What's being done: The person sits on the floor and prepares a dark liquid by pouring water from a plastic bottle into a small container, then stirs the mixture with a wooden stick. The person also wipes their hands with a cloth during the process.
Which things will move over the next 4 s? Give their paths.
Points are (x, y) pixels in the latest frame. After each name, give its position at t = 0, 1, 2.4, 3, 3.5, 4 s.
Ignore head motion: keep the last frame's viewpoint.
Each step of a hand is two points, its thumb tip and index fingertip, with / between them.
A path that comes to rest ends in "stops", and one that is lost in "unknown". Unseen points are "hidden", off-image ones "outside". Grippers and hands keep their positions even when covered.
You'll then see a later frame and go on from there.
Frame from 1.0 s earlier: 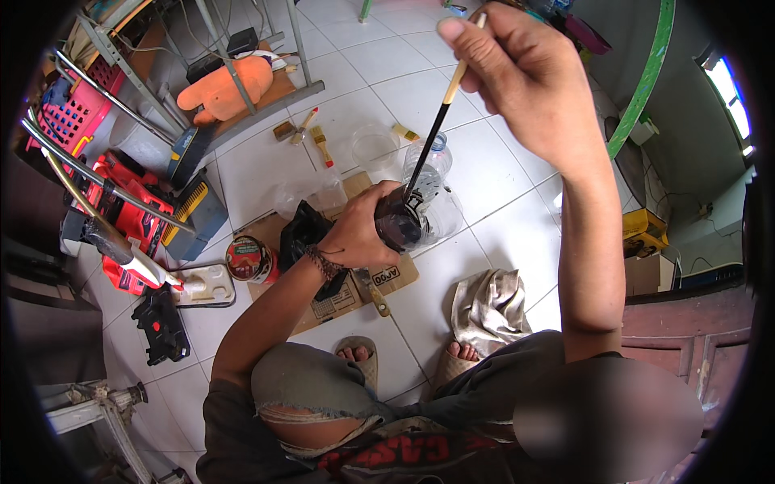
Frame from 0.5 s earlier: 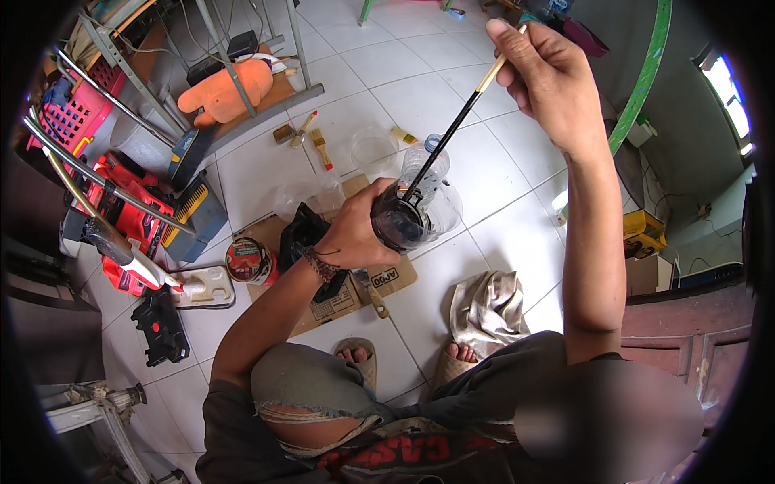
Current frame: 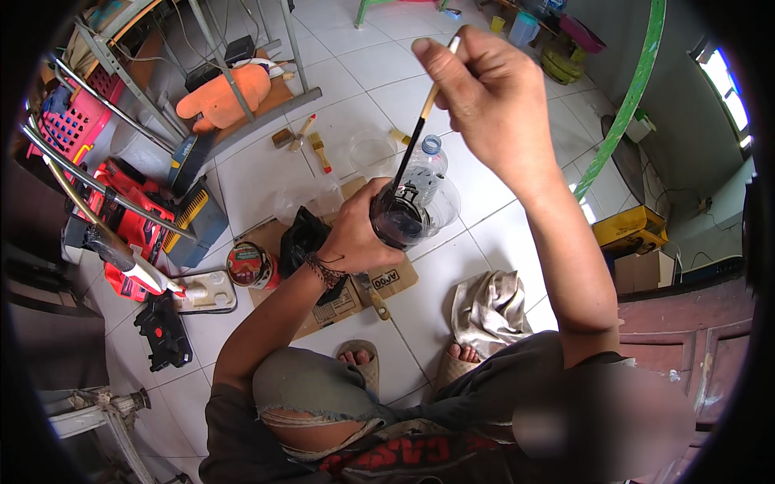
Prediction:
cut clear plastic bottle container of dark liquid: (412, 212) (376, 203) (148, 231) (169, 222) (176, 223) hidden
wooden stirring stick with black-coated end: (423, 119) (469, 100) (260, 260) (292, 281) (315, 311) (305, 314)
left hand: (403, 253)/(399, 188) (377, 242)/(370, 180) (187, 237)/(139, 209) (205, 232)/(159, 196) (212, 220)/(167, 188) unknown
right hand: (417, 50)/(454, 89) (529, 62)/(516, 68) (294, 258)/(295, 256) (309, 301)/(310, 296) (318, 335)/(324, 331) (322, 343)/(328, 338)

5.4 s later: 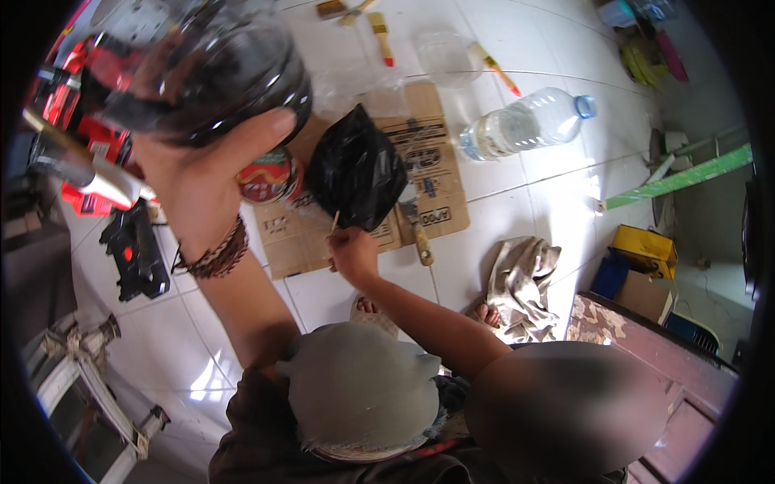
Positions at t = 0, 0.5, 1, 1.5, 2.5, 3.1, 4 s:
cut clear plastic bottle container of dark liquid: (206, 73) (220, 58) (218, 66) (246, 77) (233, 80) (270, 62) (304, 113)
wooden stirring stick with black-coated end: (337, 215) (337, 217) (430, 103) (439, 61) (422, 133) (423, 159) (423, 159)
round clear plastic tub: (449, 57) (449, 57) (449, 57) (449, 57) (431, 116) (429, 142) (429, 142)
left hand: (277, 119)/(188, 34) (282, 116)/(200, 28) (280, 116)/(201, 35) (306, 116)/(221, 57) (284, 122)/(202, 54) (319, 110)/(244, 29) (348, 146)/(272, 69)
right hand: (326, 237)/(331, 244) (329, 236)/(335, 244) (395, 156)/(393, 166) (451, 81)/(443, 91) (454, 150)/(448, 165) (487, 186)/(489, 202) (500, 96)/(506, 87)

